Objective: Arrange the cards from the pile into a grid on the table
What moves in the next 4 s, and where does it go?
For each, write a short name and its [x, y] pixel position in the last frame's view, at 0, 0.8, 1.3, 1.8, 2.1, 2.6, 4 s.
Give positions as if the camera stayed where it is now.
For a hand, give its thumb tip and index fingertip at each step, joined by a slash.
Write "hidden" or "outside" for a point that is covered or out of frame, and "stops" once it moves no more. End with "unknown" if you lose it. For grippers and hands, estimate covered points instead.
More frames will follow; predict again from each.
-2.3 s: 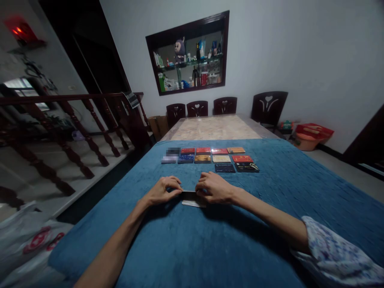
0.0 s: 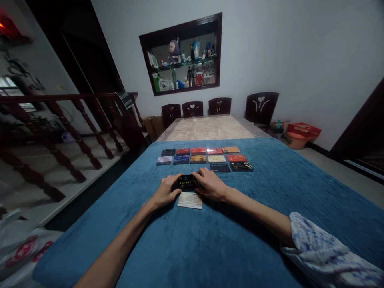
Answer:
black card with white back: [187, 182] [206, 178] [224, 170] [239, 161] [244, 161] [243, 163] [244, 165]
left hand: [179, 190]/[184, 175] [194, 185]/[200, 172] [214, 177]/[218, 166] [228, 168]/[229, 161] [232, 168]/[232, 161] [233, 170]/[233, 163] [222, 171]/[223, 166]
right hand: [198, 189]/[192, 177] [214, 185]/[210, 172] [233, 176]/[228, 167] [246, 166]/[243, 162] [249, 167]/[246, 162] [248, 169]/[242, 163] [245, 164]/[243, 161]

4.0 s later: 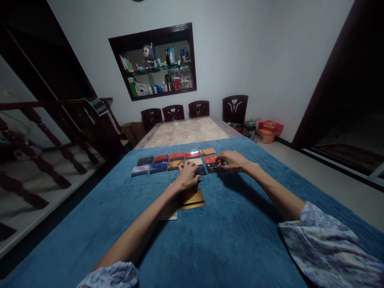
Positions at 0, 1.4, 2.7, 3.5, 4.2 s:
gold card with black stripe: [193, 198] [192, 196] [191, 184] [190, 180] [190, 178]
left hand: [199, 176]/[200, 171] [188, 211]/[188, 208] [180, 189]/[185, 189] [179, 185]/[186, 178] [180, 186]/[185, 175]
right hand: [219, 166]/[217, 164] [203, 208]/[201, 199] [199, 184]/[197, 186] [200, 182]/[193, 176] [198, 182]/[192, 173]

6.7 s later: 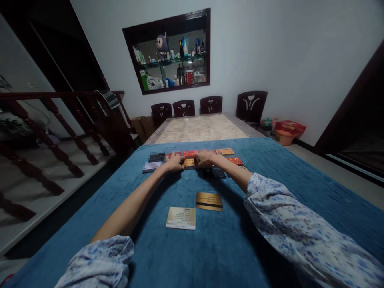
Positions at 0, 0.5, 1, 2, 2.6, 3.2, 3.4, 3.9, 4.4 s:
black card with white back: [181, 218] [181, 218] [181, 218] [181, 218] [180, 217] [179, 214] [179, 212] [178, 201] [178, 199]
left hand: [182, 169]/[185, 164] [183, 169]/[186, 164] [181, 169]/[186, 162] [171, 197]/[177, 193] [172, 231]/[174, 219] [170, 224]/[172, 221] [170, 218]/[170, 219] [166, 203]/[171, 203] [167, 203]/[176, 195]
right hand: [198, 167]/[196, 164] [199, 167]/[197, 165] [199, 167]/[196, 162] [192, 196]/[191, 195] [190, 228]/[192, 214] [191, 223]/[190, 220] [191, 216]/[188, 217] [190, 200]/[187, 202] [190, 202]/[183, 194]

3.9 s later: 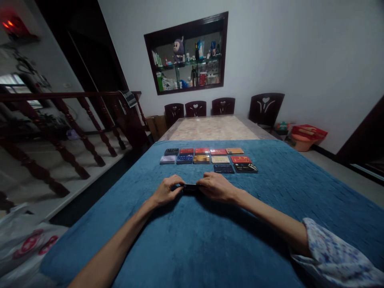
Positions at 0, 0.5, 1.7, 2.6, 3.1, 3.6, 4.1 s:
black card with white back: [191, 188] [191, 186] [193, 185] [207, 178] [229, 166] [244, 162] [246, 165]
left hand: [181, 187]/[186, 188] [182, 188]/[190, 182] [185, 193]/[189, 178] [197, 185]/[202, 173] [222, 174]/[224, 163] [235, 169]/[234, 161] [238, 171]/[236, 165]
right hand: [202, 187]/[199, 189] [201, 189]/[195, 182] [201, 192]/[198, 179] [216, 185]/[212, 173] unknown

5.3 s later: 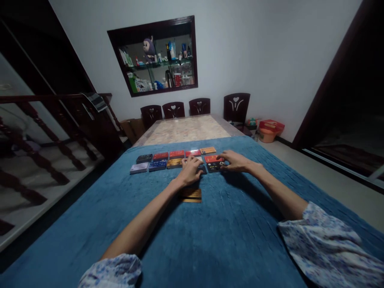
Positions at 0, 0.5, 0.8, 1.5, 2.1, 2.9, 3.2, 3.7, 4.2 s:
gold card with black stripe: [191, 195] [191, 195] [191, 195] [191, 196] [191, 194] [190, 186] stops
left hand: [201, 171]/[205, 165] [188, 181]/[192, 178] [181, 192]/[186, 188] [180, 203]/[186, 195] [181, 200]/[184, 200] [176, 192]/[184, 182] [178, 193]/[184, 181] [178, 195]/[185, 180] [182, 196]/[185, 180]
right hand: [222, 167]/[216, 161] [215, 167]/[212, 169] [205, 181]/[202, 180] [199, 205]/[199, 197] [199, 196]/[199, 198] [200, 188]/[192, 184] [199, 189]/[191, 181] stops

